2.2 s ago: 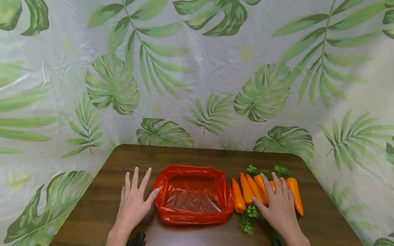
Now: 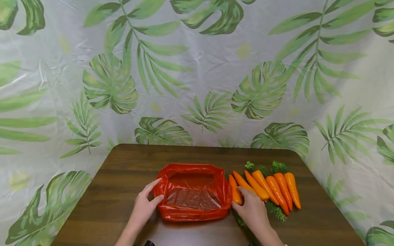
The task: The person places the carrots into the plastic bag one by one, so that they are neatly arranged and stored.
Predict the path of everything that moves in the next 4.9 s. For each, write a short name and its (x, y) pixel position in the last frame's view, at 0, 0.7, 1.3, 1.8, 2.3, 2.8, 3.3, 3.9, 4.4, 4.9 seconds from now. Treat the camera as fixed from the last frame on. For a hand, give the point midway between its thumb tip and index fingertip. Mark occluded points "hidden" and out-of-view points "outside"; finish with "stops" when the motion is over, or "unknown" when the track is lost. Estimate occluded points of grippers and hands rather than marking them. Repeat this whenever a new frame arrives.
orange carrot with green top: (235, 191) (237, 189) (239, 183) (240, 176) (236, 171) (223, 170) (209, 170) (198, 174) (193, 179) (190, 180)
right hand: (236, 192) (241, 188) (244, 183) (247, 177) (243, 171) (230, 170) (217, 169) (206, 172) (201, 176) (200, 179)

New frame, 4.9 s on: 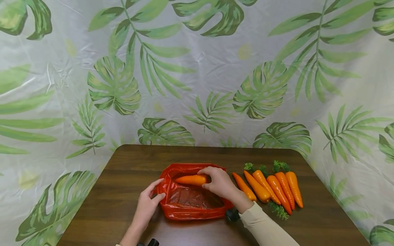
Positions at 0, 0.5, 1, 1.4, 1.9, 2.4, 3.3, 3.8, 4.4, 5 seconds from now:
right hand: (202, 179) (203, 178) (207, 177) (212, 174) (222, 172) (233, 174) (244, 184) (244, 188) (241, 191) (241, 191)

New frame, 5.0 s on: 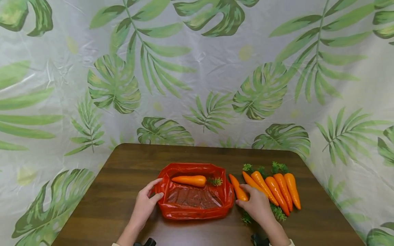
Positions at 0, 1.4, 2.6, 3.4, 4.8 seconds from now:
orange carrot with green top: (239, 189) (242, 183) (236, 172) (223, 168) (190, 171)
right hand: (239, 192) (244, 185) (240, 176) (227, 172) (198, 175)

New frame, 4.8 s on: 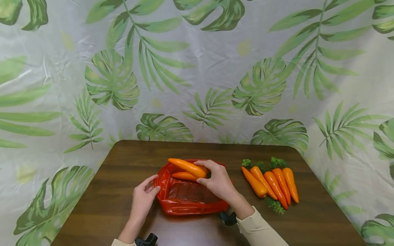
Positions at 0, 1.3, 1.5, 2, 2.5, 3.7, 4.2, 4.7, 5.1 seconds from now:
orange carrot with green top: (190, 167) (191, 182) (189, 181) (189, 181) (190, 182) stops
right hand: (198, 171) (200, 181) (201, 180) (201, 181) (203, 181) (207, 175) (218, 172) (233, 171) (244, 173)

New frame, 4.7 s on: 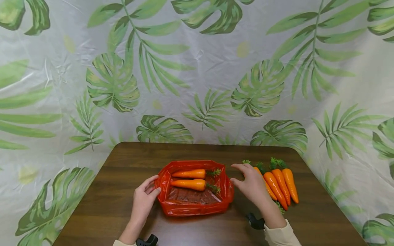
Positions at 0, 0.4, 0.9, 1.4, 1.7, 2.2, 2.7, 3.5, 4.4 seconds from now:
orange carrot with green top: (254, 183) (254, 183) (251, 179) (251, 180) (251, 181) (249, 182) (247, 183) (246, 182) (246, 175)
right hand: (233, 172) (243, 174) (252, 177) (254, 181) (254, 183) (252, 185) (249, 186) (249, 187) (250, 178)

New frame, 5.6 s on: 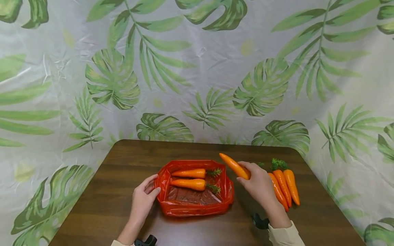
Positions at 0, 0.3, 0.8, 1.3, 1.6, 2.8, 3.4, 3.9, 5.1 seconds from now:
orange carrot with green top: (236, 167) (231, 167) (223, 166) (211, 167) (205, 170) (190, 185) (189, 188) (188, 192) (190, 194)
right hand: (239, 170) (235, 170) (227, 169) (216, 171) (210, 173) (197, 186) (197, 188) (197, 190) (200, 185)

